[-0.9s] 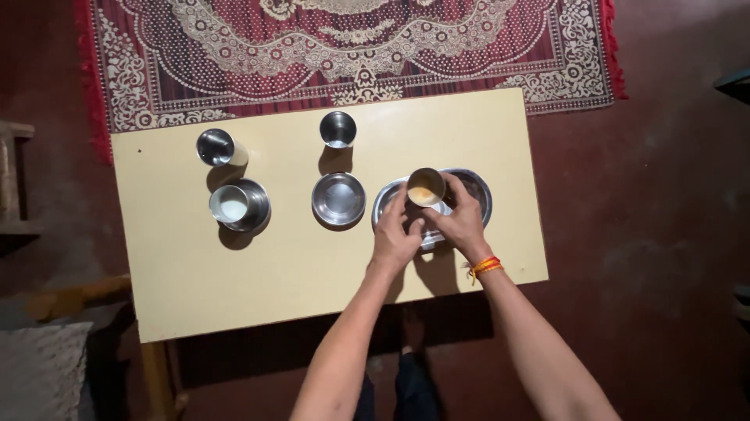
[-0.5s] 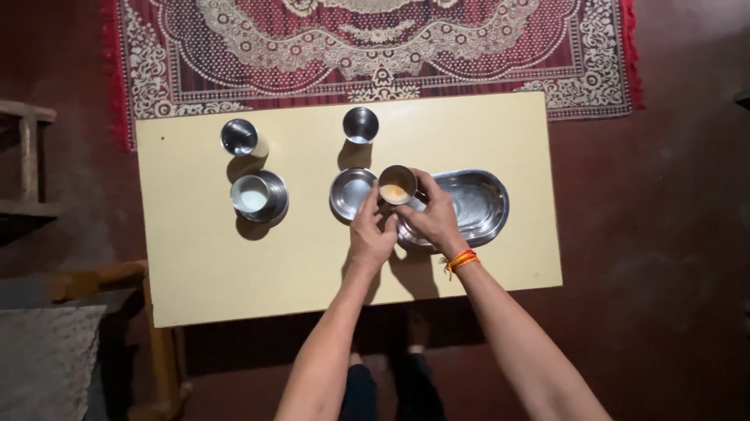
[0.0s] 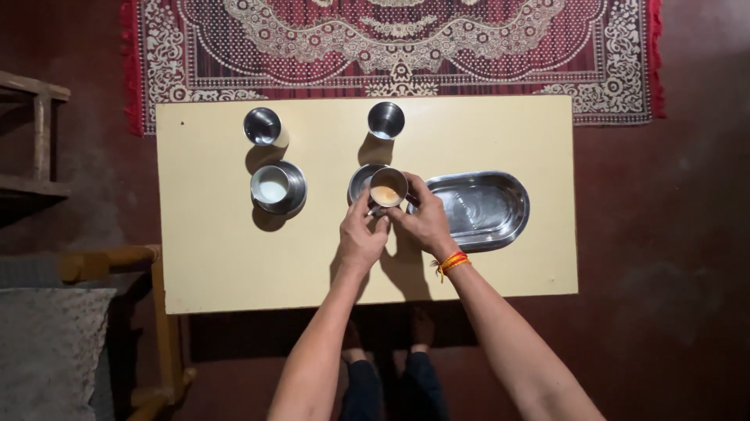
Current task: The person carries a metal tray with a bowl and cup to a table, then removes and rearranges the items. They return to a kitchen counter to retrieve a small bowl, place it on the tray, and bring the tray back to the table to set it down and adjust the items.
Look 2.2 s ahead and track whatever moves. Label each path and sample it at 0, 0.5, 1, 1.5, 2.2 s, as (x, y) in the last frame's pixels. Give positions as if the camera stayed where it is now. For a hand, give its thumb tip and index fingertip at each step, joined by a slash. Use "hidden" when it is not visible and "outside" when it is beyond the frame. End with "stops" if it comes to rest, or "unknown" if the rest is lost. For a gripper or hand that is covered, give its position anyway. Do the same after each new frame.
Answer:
left hand: (385, 217)/(365, 179) (382, 218)/(362, 181) (382, 216)/(363, 181) (380, 217)/(359, 181) (364, 220)/(345, 187)
right hand: (387, 208)/(397, 175) (381, 207)/(394, 174) (380, 206)/(394, 173) (378, 207)/(391, 173) (403, 211)/(409, 175)

